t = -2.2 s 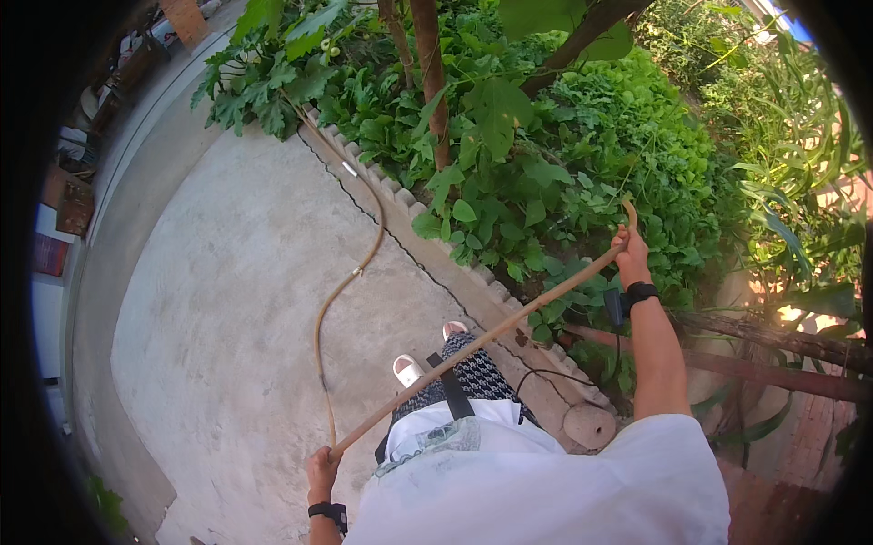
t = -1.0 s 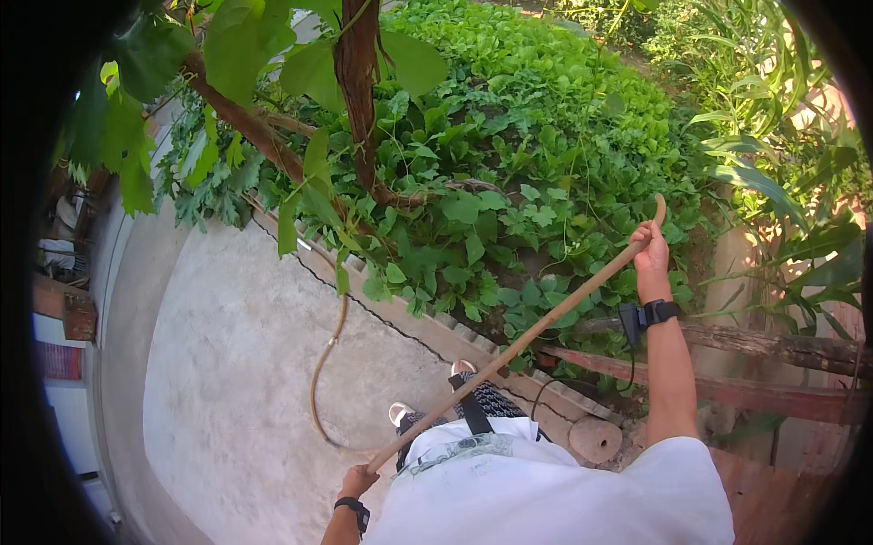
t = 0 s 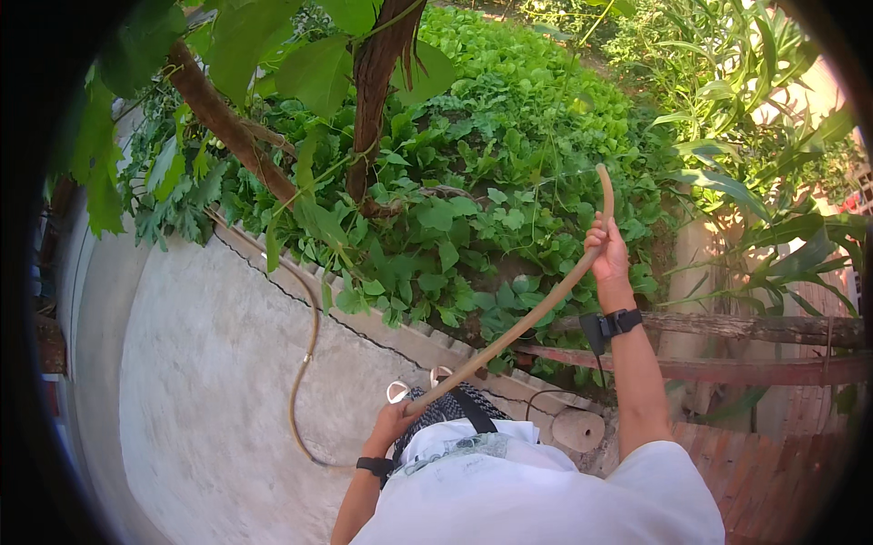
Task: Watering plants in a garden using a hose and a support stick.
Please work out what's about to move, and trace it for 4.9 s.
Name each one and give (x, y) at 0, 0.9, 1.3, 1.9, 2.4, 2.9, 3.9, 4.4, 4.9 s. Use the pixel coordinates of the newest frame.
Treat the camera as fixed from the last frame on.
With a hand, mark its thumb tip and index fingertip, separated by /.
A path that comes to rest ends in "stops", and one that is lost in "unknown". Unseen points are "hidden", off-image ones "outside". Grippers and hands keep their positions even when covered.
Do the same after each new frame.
tan garden hose: (505, 341) (526, 358) (539, 352) (545, 345) (549, 351) (547, 335) (579, 296) (595, 285) (554, 297)
left hand: (423, 411)/(415, 410) (422, 443)/(414, 437) (414, 451)/(410, 443) (414, 451)/(410, 443) (420, 454)/(416, 444) (433, 447)/(428, 437) (518, 366)/(506, 362) (523, 373)/(515, 366) (448, 408)/(438, 410)
right hand: (613, 215)/(600, 210) (638, 221)/(626, 219) (637, 219)/(624, 219) (644, 216)/(633, 215) (645, 214)/(637, 221) (639, 208)/(631, 209) (660, 189)/(655, 191) (686, 155)/(684, 159) (685, 157)/(685, 155)

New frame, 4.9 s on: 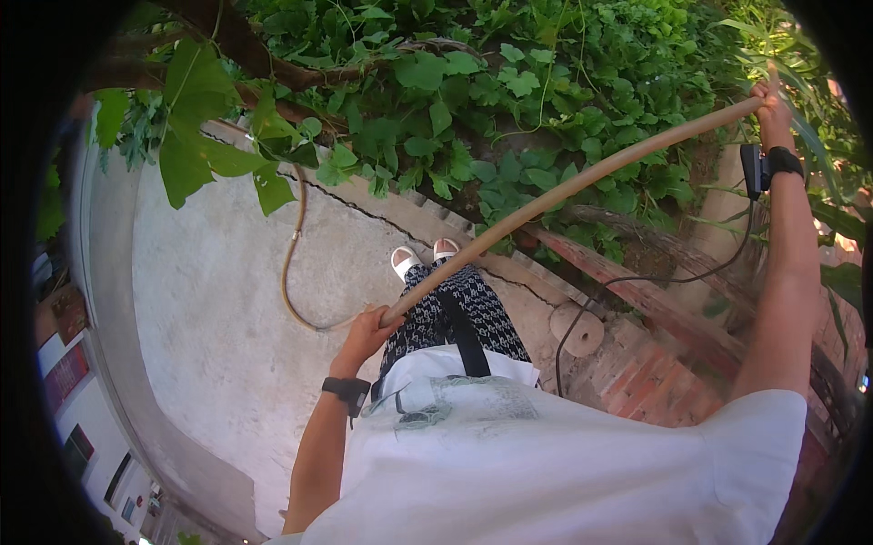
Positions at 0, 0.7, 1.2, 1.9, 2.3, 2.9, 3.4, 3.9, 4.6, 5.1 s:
tan garden hose: (552, 199) (587, 185) (610, 165) (628, 165) (640, 155) (643, 163) (642, 167) (637, 166) (613, 172) (567, 200)
left hand: (403, 316)/(394, 315) (418, 338)/(406, 332) (449, 317)/(434, 314) (460, 310)/(442, 307) (473, 299)/(454, 294) (491, 297)/(473, 291) (486, 301)/(467, 296) (481, 306)/(461, 301) (448, 317)/(428, 315) (401, 340)/(386, 337)
right hand: (772, 80)/(771, 77) (762, 74)/(758, 78) (763, 80)/(761, 84) (760, 83)/(758, 86) (767, 82)/(768, 82) (771, 93)/(770, 95) (761, 100)/(758, 102) (756, 99)/(753, 100) (729, 103)/(724, 104) (687, 124)/(683, 126)

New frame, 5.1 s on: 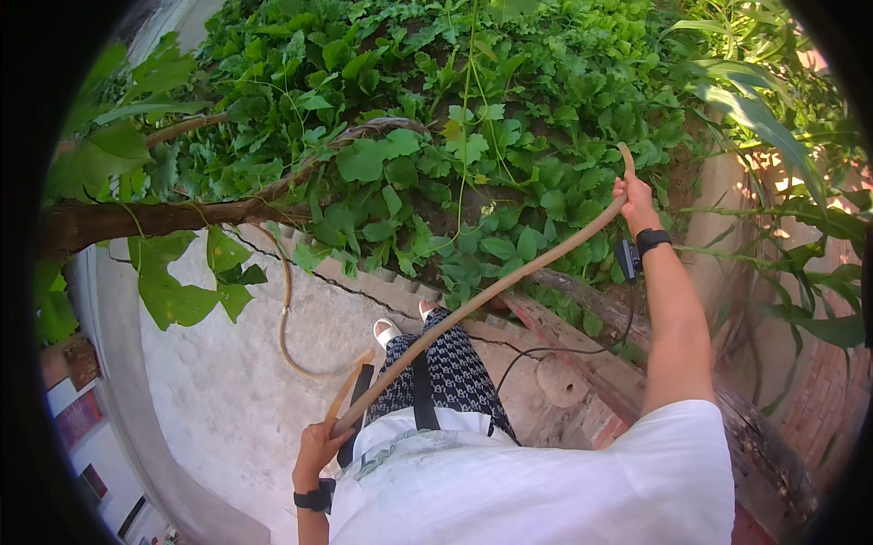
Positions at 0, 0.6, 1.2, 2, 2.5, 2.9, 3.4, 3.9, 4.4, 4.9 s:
tan garden hose: (484, 296) (500, 295) (518, 296) (520, 293) (524, 291) (526, 296) (526, 298) (532, 289) (473, 321) (476, 372)
left hand: (351, 430)/(340, 427) (319, 450)/(314, 441) (317, 453)/(316, 449) (327, 453)/(326, 442) (326, 451)/(333, 447) (330, 451)/(338, 446) (336, 453)/(336, 447) (344, 428)/(341, 424) (340, 409)/(340, 404) (375, 480)/(377, 477)
right hand: (630, 167)/(626, 170) (683, 143)/(668, 144) (687, 147)/(675, 144) (688, 149)/(678, 151) (698, 163)/(690, 165) (701, 173)/(692, 175) (695, 163)/(688, 164) (715, 166)/(707, 166) (741, 192)/(737, 180) (687, 136)/(686, 134)

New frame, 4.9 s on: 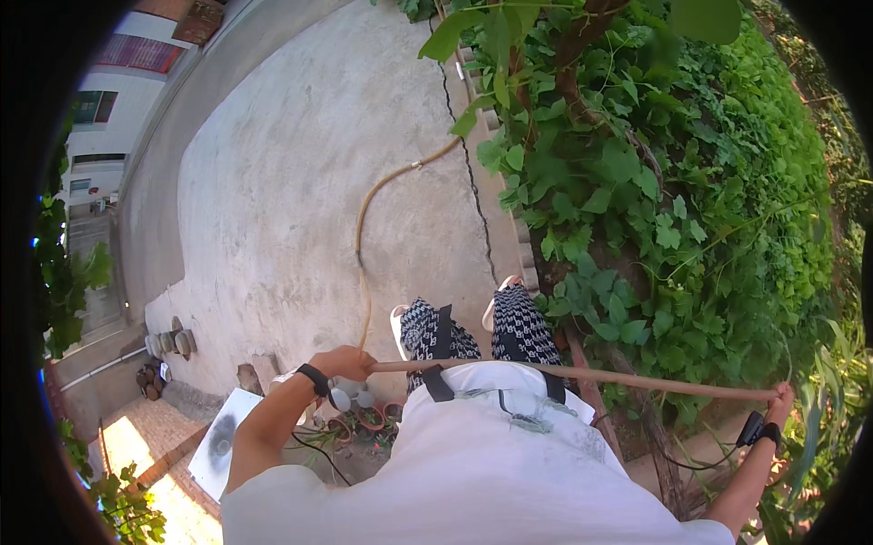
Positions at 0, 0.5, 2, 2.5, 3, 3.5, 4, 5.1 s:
tan garden hose: (566, 372) (574, 318) (705, 387) (689, 391) (681, 409) (683, 404) (683, 405) (698, 405)
left hand: (370, 353)/(372, 352) (437, 322)/(440, 312) (643, 392)/(637, 386) (620, 401)/(612, 395) (616, 416)/(608, 408) (622, 412)/(614, 404) (627, 415)/(621, 407) (638, 410)/(630, 407)
right hand: (781, 389)/(782, 387) (799, 383)/(801, 379) (787, 384)/(782, 381) (775, 380)/(769, 375) (763, 394)/(760, 390) (758, 395)/(757, 392) (754, 397)/(755, 395) (769, 399)/(770, 394)

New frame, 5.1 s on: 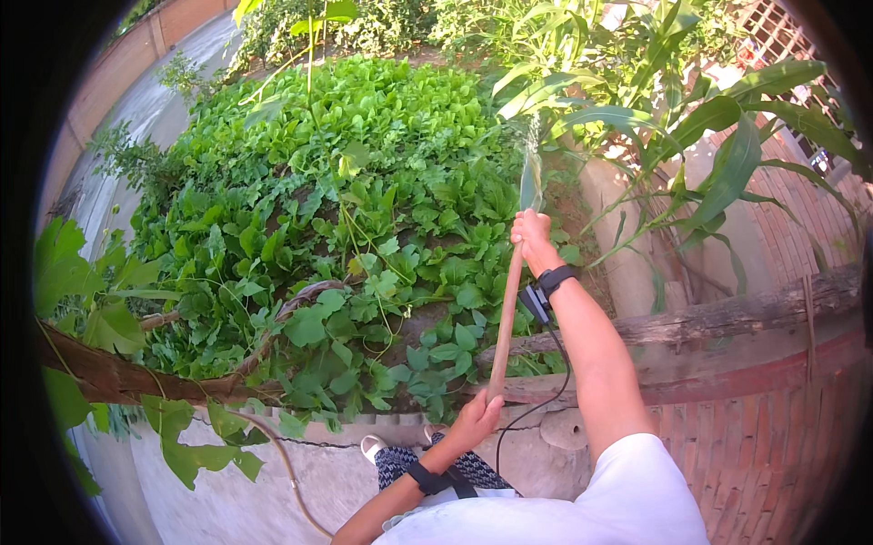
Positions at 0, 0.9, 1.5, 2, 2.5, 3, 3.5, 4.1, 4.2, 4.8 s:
tan garden hose: (507, 319) (519, 302) (524, 299) (528, 294) (514, 294) (532, 296) (535, 296) (553, 287) (555, 286) (574, 266)
right hand: (521, 209)/(516, 209) (564, 161)/(560, 163) (568, 153)/(560, 154) (570, 154)/(567, 155) (566, 160)/(563, 160) (569, 161)/(566, 160) (567, 157)/(562, 158) (578, 140)/(573, 142) (576, 142)/(569, 146) (577, 123)/(573, 124)

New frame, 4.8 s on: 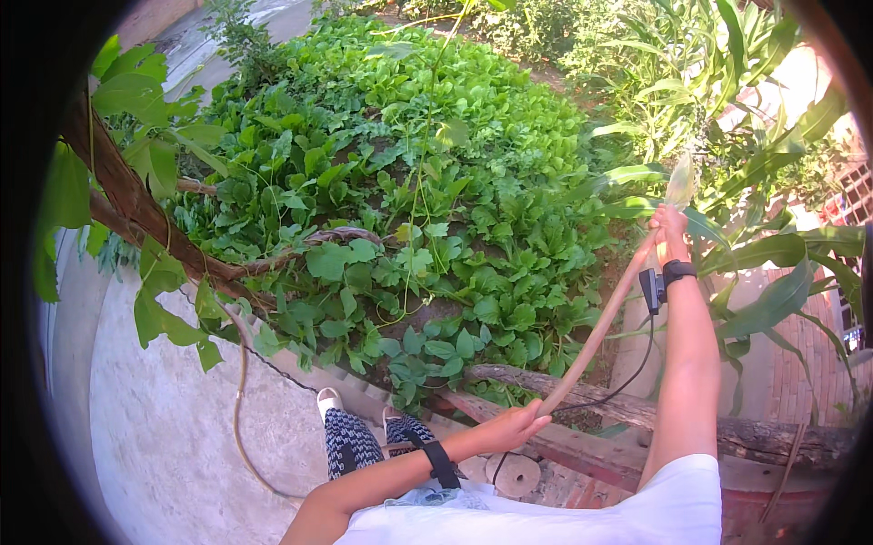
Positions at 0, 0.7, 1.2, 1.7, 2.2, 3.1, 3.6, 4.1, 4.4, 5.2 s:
tan garden hose: (604, 324) (596, 330) (606, 334) (601, 337) (608, 341) (611, 332) (600, 327) (609, 326) (615, 325) (614, 307)
left hand: (548, 418)/(535, 414) (540, 423)/(529, 420) (556, 415)/(542, 414) (556, 423)/(542, 419) (554, 423)/(540, 422) (541, 410)/(531, 406) (525, 397)/(511, 393) (534, 411)/(520, 407) (539, 408)/(526, 403) (535, 393)/(524, 389)
right hand: (664, 199)/(660, 198) (656, 203)/(651, 203) (659, 199)/(658, 199) (648, 197)/(647, 195) (663, 210)/(662, 209) (687, 224)/(680, 226) (677, 234)/(670, 235) (676, 228)/(668, 229) (678, 225)/(670, 227) (684, 209)/(675, 211)

